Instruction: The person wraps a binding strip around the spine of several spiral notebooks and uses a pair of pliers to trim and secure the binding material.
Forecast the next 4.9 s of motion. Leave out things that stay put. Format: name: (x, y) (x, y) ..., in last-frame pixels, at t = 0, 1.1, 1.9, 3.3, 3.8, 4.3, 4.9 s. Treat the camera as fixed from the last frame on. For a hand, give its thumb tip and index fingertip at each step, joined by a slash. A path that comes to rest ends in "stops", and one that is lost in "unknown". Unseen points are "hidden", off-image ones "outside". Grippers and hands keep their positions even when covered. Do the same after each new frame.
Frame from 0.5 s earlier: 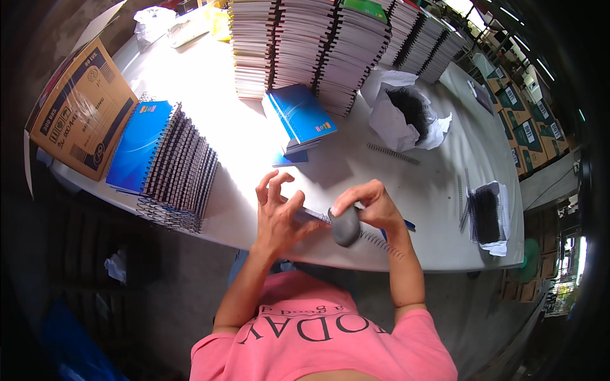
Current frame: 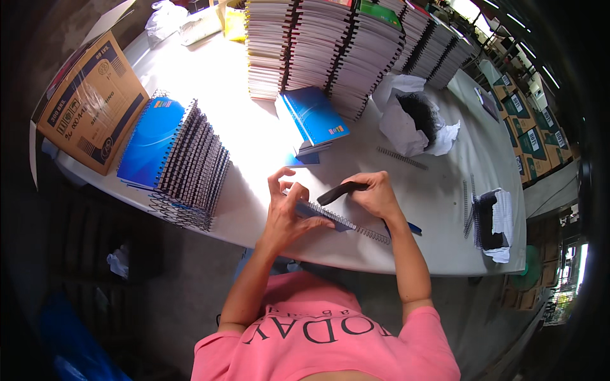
blue spiral notebook: (322, 218) (323, 217) (320, 192) (254, 190) (152, 138) stops
blue notebook: (314, 115) (314, 115) (314, 115) (314, 115) (314, 115) (326, 112) (308, 206)
black rubber pad: (341, 191) (318, 184) (363, 178) stops
blue-handled pliers: (412, 228) (412, 228) (391, 232) (402, 238) stops
black spiral binding coil: (349, 224) (332, 216) (323, 187) (239, 163) (131, 126) (131, 132) (131, 132)
left hand: (332, 224)/(305, 201) (329, 223)/(289, 189) (315, 199)/(274, 162) (211, 221)/(130, 203) (126, 158)/(128, 146) (225, 234)/(188, 203) (298, 206)/(312, 195)
right hand: (348, 201)/(338, 193) (324, 187)/(316, 182) (385, 244)/(395, 226) (321, 176)/(338, 123) (187, 100)/(191, 84) (344, 121)/(356, 117) (390, 161)/(388, 152)

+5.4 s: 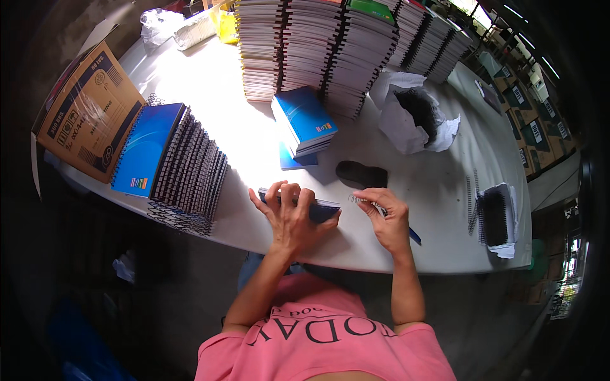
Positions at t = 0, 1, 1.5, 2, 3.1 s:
black rubber pad: (361, 175) (361, 175) (362, 174) (348, 211) (319, 200)
black spiral binding coil: (370, 203) (357, 211) (364, 222) (372, 228) (342, 214)
left hand: (336, 215)/(308, 197) (336, 214)/(312, 196) (336, 215)/(312, 196) (329, 216)/(306, 203) (317, 213)/(289, 189)
right hand: (360, 204)/(358, 192) (348, 204)/(344, 193) (376, 186)/(366, 162) (346, 206)/(341, 201) (326, 194)/(316, 186)

